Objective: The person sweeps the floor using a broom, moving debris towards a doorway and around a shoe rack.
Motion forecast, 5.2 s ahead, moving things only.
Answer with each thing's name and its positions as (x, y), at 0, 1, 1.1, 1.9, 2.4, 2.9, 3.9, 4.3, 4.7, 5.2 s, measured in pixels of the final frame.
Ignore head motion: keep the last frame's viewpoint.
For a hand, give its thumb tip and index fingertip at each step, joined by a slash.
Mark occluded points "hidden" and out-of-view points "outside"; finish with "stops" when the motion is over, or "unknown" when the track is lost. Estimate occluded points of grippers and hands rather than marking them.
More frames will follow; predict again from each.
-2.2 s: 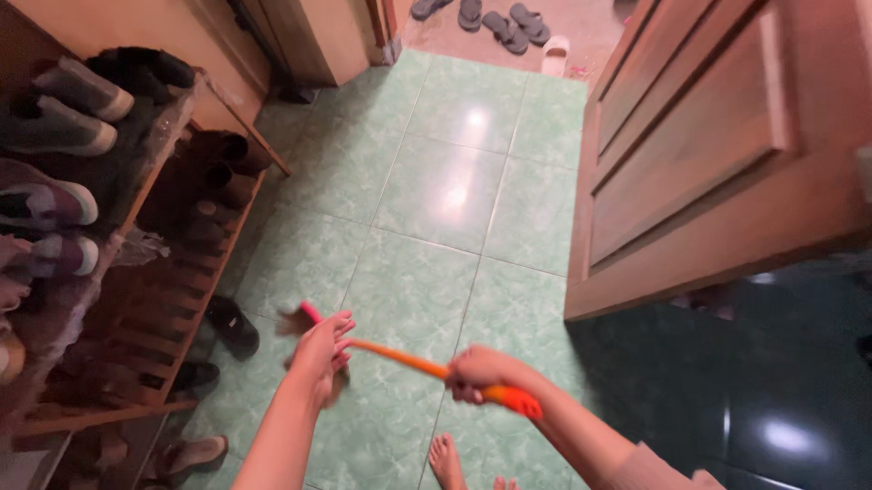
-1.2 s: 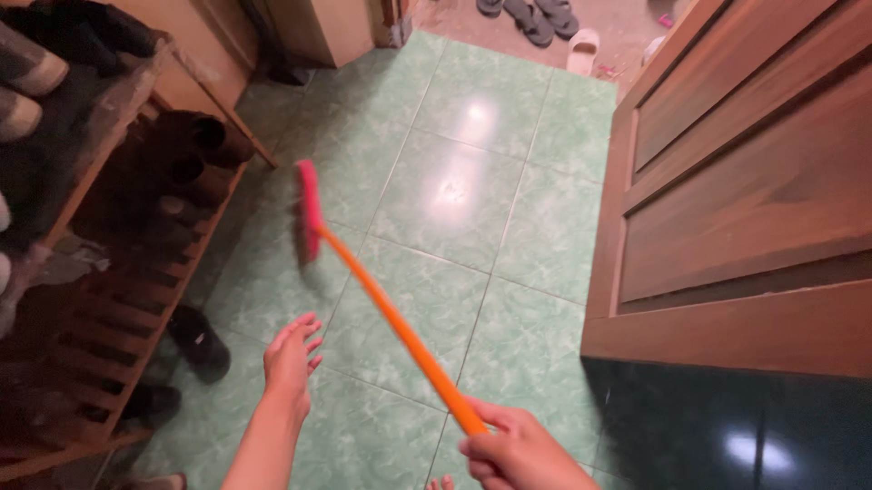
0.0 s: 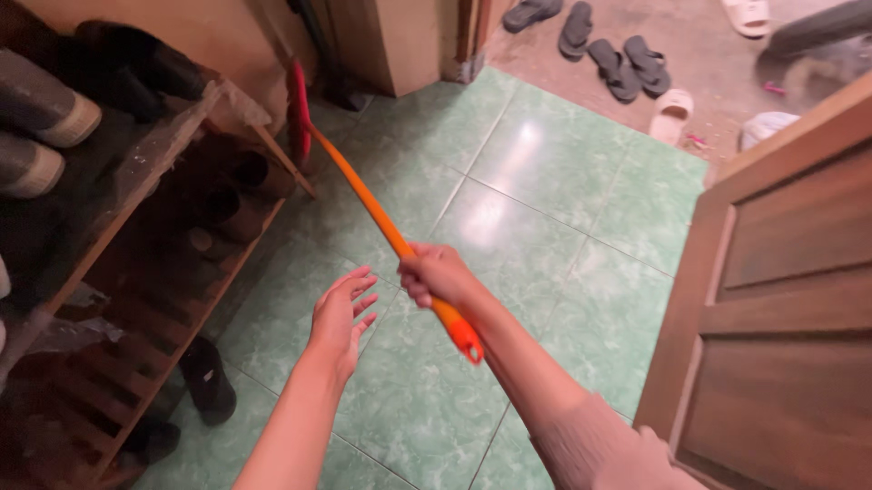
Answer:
broom with orange handle and pink head: (365, 196) (532, 277) (511, 267) (641, 303) (505, 363) outside outside (866, 354) (870, 311) outside
left hand: (363, 281)/(368, 267) (396, 273)/(398, 260) (392, 274)/(397, 260) (415, 313)/(419, 296) (404, 394)/(411, 367) (363, 484)/(378, 449) (496, 455)/(496, 425) (622, 382)/(619, 363) (686, 364)/(680, 349) (718, 395)/(711, 377)
right hand: (402, 268)/(400, 270) (691, 426)/(683, 444) (618, 360)/(624, 386) (726, 387)/(742, 405) (564, 467)/(550, 444) outside outside (861, 410)/(848, 421) (833, 393)/(831, 374) outside/(871, 469)

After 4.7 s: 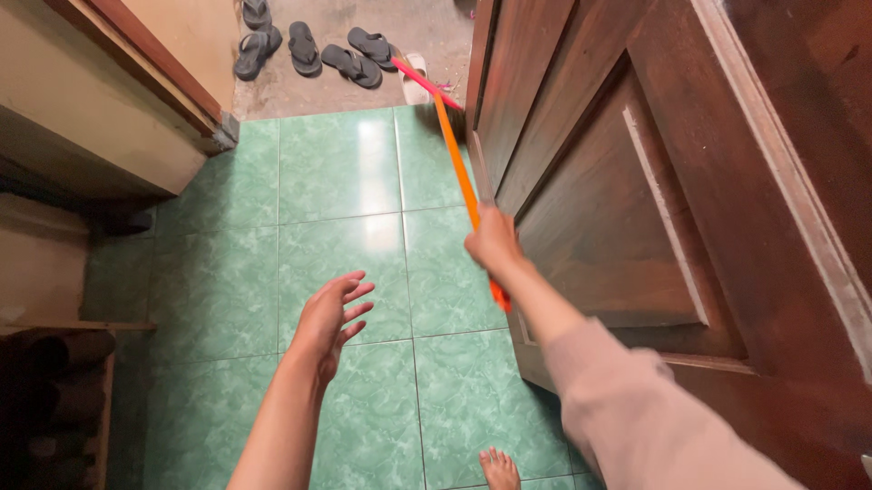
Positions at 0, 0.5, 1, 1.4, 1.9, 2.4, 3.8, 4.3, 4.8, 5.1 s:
broom with orange handle and pink head: (458, 166) (485, 223) (443, 147) (415, 215) (450, 162) (486, 252) outside outside outside outside
left hand: (350, 285)/(362, 273) (385, 290)/(394, 277) (376, 288)/(384, 277) (371, 294)/(378, 281) (364, 308)/(370, 294) (362, 338)/(371, 321) outside outside outside outside
right hand: (476, 231)/(473, 219) (511, 288)/(502, 268) (465, 233)/(465, 203) (466, 250)/(463, 246) (469, 238)/(464, 213) (513, 324)/(500, 313) outside outside outside outside

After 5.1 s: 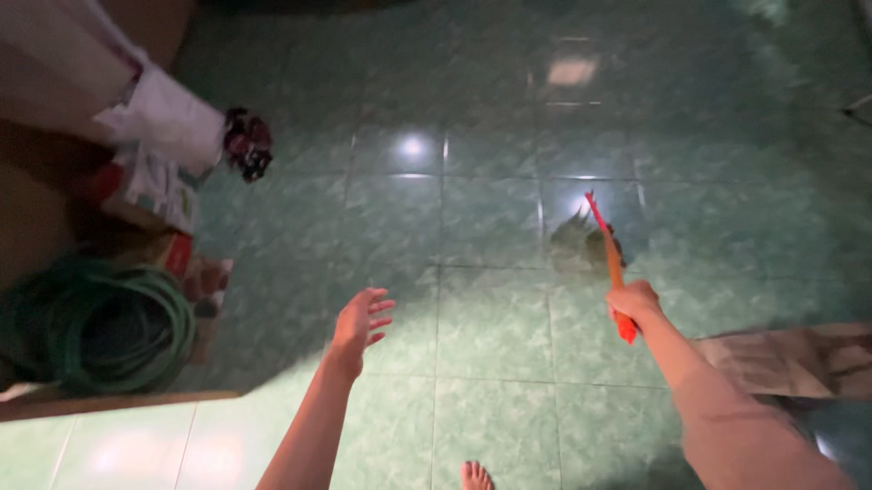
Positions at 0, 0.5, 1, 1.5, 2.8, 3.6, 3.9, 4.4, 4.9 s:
broom with orange handle and pink head: (613, 263) (440, 324) (510, 272) (454, 347) (317, 255) (274, 211) (297, 279) (357, 248) (337, 307)
left hand: (372, 291)/(384, 291) (337, 363)/(345, 359) (280, 403)/(292, 391) (286, 408)/(297, 398) (220, 377)/(233, 351) (233, 380)/(232, 358) (232, 415)/(240, 389) (237, 430)/(246, 404) outside
right hand: (612, 304)/(614, 313) (468, 377)/(462, 371) (573, 342)/(563, 321) (488, 388)/(487, 388) (367, 270)/(370, 266) (300, 229)/(310, 234) (357, 282)/(348, 277) (445, 252)/(431, 240) (366, 323)/(372, 328)

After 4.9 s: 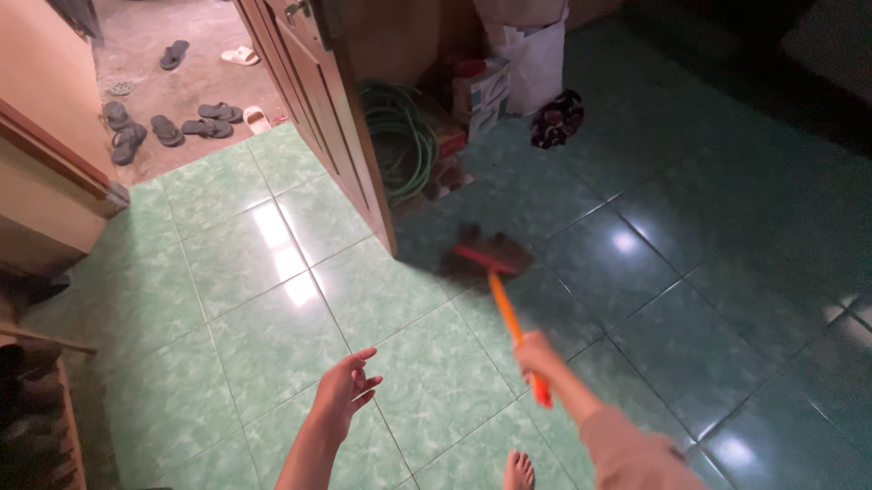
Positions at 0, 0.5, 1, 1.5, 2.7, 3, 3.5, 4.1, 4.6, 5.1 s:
broom with orange handle and pink head: (507, 313) (535, 357) (492, 392) (583, 368) outside outside outside outside outside (458, 481)
left hand: (360, 362)/(374, 353) (326, 392)/(339, 381) (315, 393)/(328, 381) (321, 380)/(335, 370) (488, 435)/(493, 431) outside outside outside (313, 477)/(330, 465) (294, 448)/(312, 439)
right hand: (514, 344)/(514, 352) (604, 441)/(602, 418) (501, 445)/(502, 445) (660, 451)/(668, 464) outside outside outside outside outside outside

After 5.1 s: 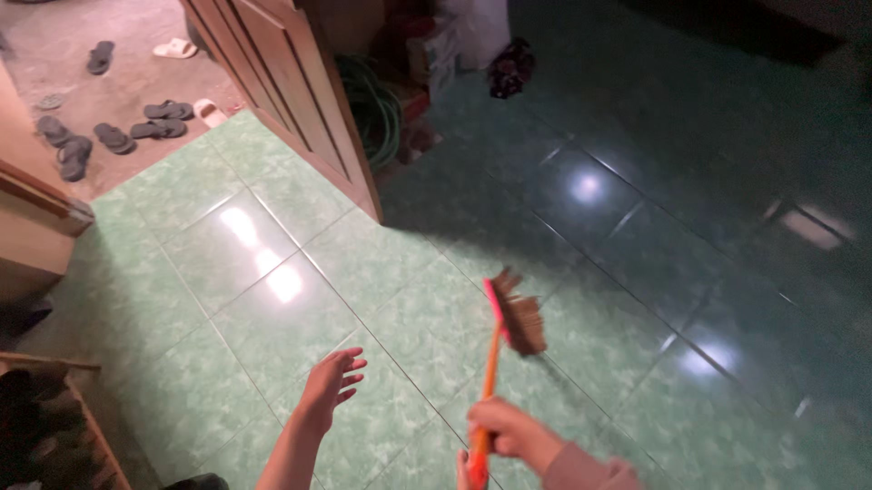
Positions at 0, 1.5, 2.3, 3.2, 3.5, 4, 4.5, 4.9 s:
broom with orange handle and pink head: (490, 373) (315, 201) (218, 179) (242, 96) (216, 68) (166, 93) (214, 111) (201, 73)
left hand: (348, 356)/(360, 351) (253, 292)/(267, 288) (206, 244)/(219, 236) (211, 144)/(221, 139) (190, 119)/(193, 112) (155, 151)/(158, 146) (162, 147)/(161, 148) (174, 148)/(174, 150)
right hand: (471, 416)/(475, 417) (319, 212)/(330, 212) (284, 193)/(276, 204) (268, 113)/(274, 121) (243, 91)/(244, 95) (223, 99)/(212, 110) (240, 120)/(239, 125) (256, 97)/(248, 98)

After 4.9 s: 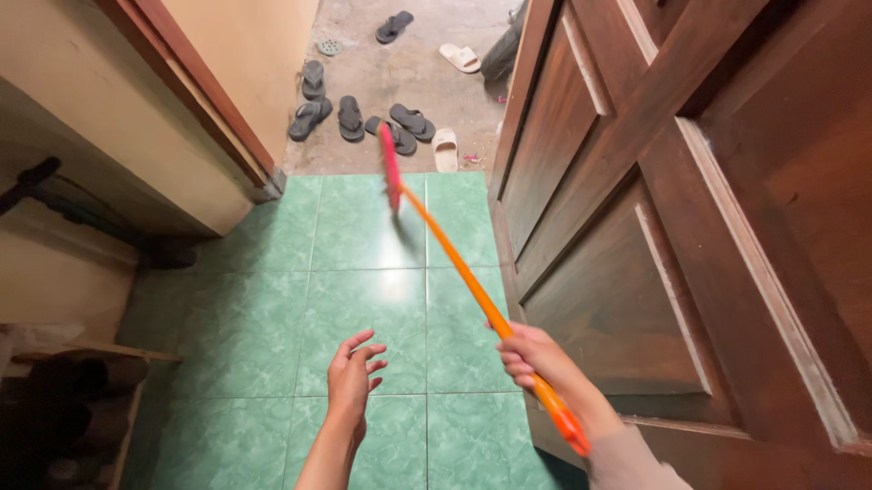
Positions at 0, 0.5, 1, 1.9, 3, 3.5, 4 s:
broom with orange handle and pink head: (461, 267) (491, 253) (458, 330) (304, 473) (494, 240) (480, 324) outside
left hand: (371, 349)/(372, 333) (348, 381)/(354, 361) (314, 472)/(323, 446) outside (324, 364)/(331, 347) (330, 423)/(337, 399) outside
right hand: (501, 348)/(490, 330) (503, 302)/(501, 300) (499, 379)/(512, 388) (357, 489)/(367, 489) (517, 283)/(517, 286) (558, 373)/(526, 369) outside

